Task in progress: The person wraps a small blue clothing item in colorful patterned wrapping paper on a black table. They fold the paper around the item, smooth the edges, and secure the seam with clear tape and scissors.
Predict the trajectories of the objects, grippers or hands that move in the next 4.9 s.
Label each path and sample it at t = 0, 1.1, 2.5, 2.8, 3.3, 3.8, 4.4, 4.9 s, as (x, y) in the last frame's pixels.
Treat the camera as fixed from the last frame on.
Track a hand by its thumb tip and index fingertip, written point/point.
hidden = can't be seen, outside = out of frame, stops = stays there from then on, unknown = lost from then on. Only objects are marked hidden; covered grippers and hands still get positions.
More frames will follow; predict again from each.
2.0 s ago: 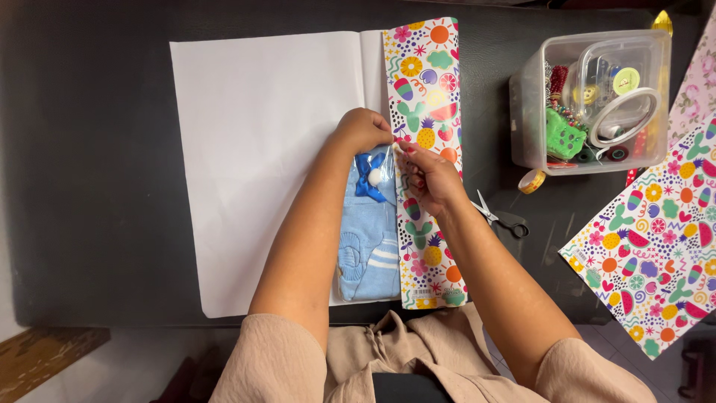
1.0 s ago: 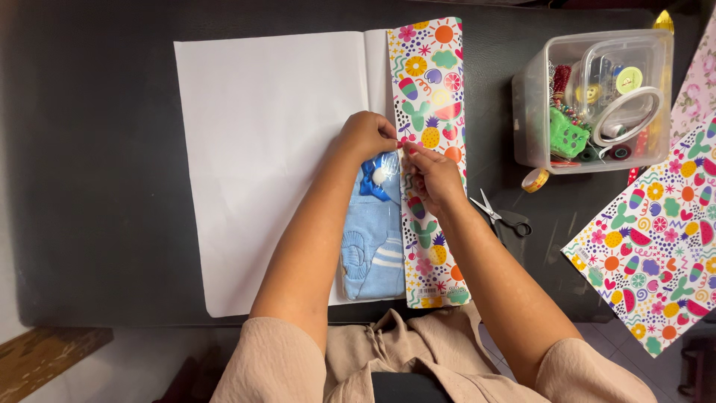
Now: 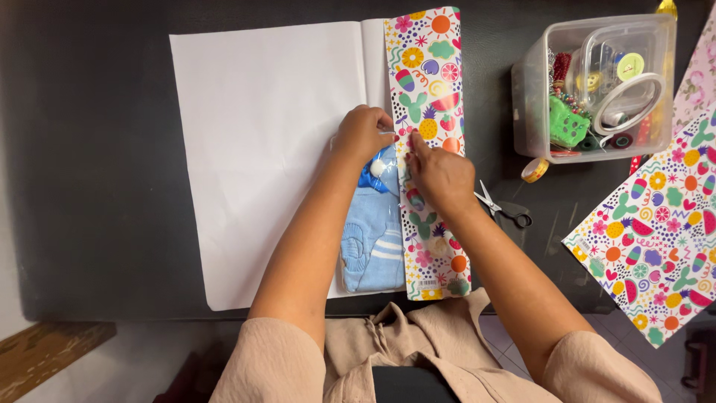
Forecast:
small yellow roll of clear tape: (535, 169) (535, 169) (535, 169) (535, 169) (535, 169) (535, 169) (498, 168) (489, 178)
colorful wrapping paper with white underside: (320, 159) (332, 183) (329, 192) (328, 190) (346, 191) (357, 172) stops
left hand: (393, 140)/(388, 125) (351, 222)/(330, 198) (369, 252)/(327, 212) (369, 248)/(330, 212) (381, 246)/(366, 213) (482, 200)/(480, 181) (484, 174)/(468, 162) (488, 179)/(480, 165)
right hand: (411, 156)/(415, 134) (409, 258)/(402, 227) (390, 283)/(387, 237) (391, 284)/(389, 238) (405, 285)/(400, 243) (510, 208)/(510, 199) (505, 160)/(509, 155) (500, 164)/(505, 161)

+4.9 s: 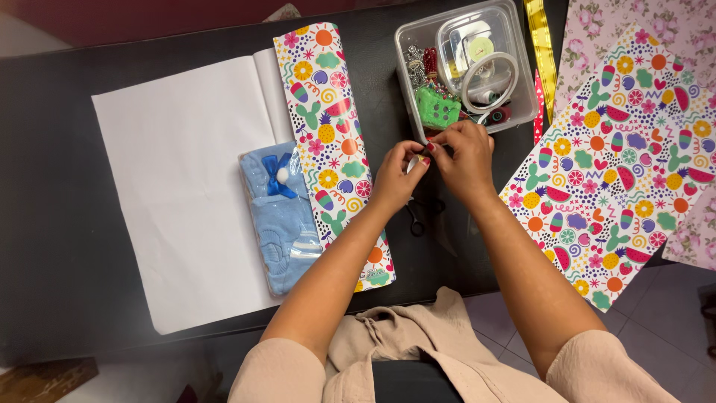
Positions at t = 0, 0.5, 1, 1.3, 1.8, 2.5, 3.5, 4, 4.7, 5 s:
small yellow roll of clear tape: (415, 162) (393, 202) (383, 229) (386, 232) (389, 236) (386, 227) (388, 225) (385, 225) (396, 220) (403, 219)
black-handled scissors: (415, 208) (415, 208) (415, 208) (415, 208) (415, 208) (429, 197) (431, 218) (433, 214) (420, 214) (423, 221)
small piece of clear tape: hidden hidden hidden hidden hidden hidden hidden (397, 176) (393, 162) (407, 161)
left hand: (426, 162)/(418, 150) (418, 193)/(412, 192) (397, 208)/(386, 205) (395, 211)/(400, 202) (398, 215)/(403, 198) (389, 207)/(398, 185) (389, 204)/(401, 184) (387, 206)/(400, 180) (392, 205)/(397, 172) (405, 206)/(411, 171)
right hand: (432, 145)/(436, 142) (424, 164)/(429, 160) (404, 175)/(408, 171) (401, 178)/(406, 172) (429, 188)/(426, 167) (441, 212)/(441, 201) (446, 242)/(432, 220) (446, 241)/(436, 217) (440, 232)/(435, 224) (417, 202)/(415, 193)

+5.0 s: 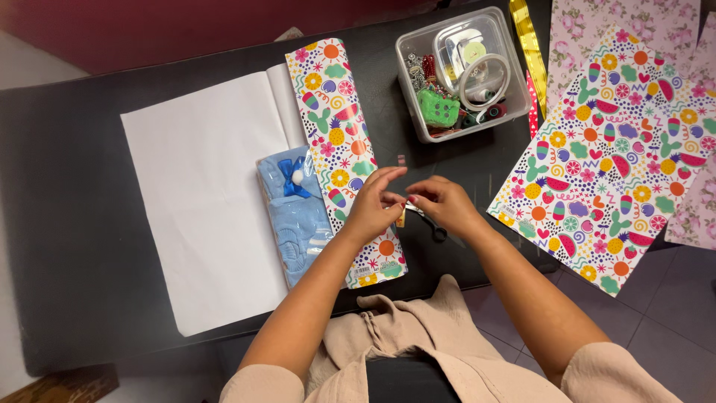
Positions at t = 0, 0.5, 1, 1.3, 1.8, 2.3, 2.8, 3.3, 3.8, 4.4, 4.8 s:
small yellow roll of clear tape: (401, 217) (410, 201) (416, 180) (413, 170) (414, 164) (416, 152) stops
small piece of clear tape: (402, 161) (390, 153) (391, 147) (387, 138) (386, 140) (376, 186) (352, 231) (345, 257) stops
left hand: (402, 204)/(406, 171) (410, 196)/(397, 159) (418, 192)/(398, 155) (420, 177)/(394, 143) (418, 172)/(392, 143) (371, 211)/(359, 177) (348, 253)/(340, 223) (344, 265)/(339, 255) (343, 255)/(339, 251) stops
right hand: (414, 201)/(412, 193) (411, 186)/(415, 183) (422, 164)/(425, 164) (427, 146)/(431, 144) (422, 140)/(424, 134) (386, 173)/(384, 171) (359, 232)/(363, 235) (350, 258)/(356, 257) stops

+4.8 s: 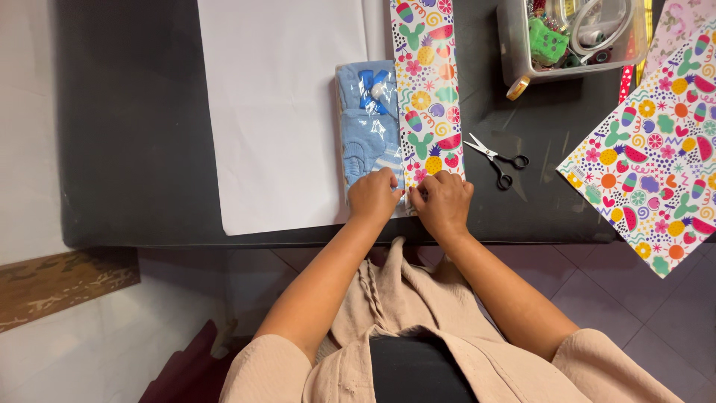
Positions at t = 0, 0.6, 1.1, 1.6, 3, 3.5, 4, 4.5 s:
left hand: (401, 192)/(391, 186) (398, 194)/(394, 186) (393, 199)/(398, 185) (390, 193)/(400, 187) (419, 171)/(427, 163) (480, 141)/(493, 126) (480, 133)/(493, 118) (441, 129)/(453, 114)
right hand: (413, 190)/(422, 193) (414, 192)/(420, 193) (408, 199)/(412, 197) (406, 203)/(409, 201) (490, 141)/(492, 140) (543, 88)/(542, 89) (525, 90)/(531, 81) (523, 84)/(534, 61)

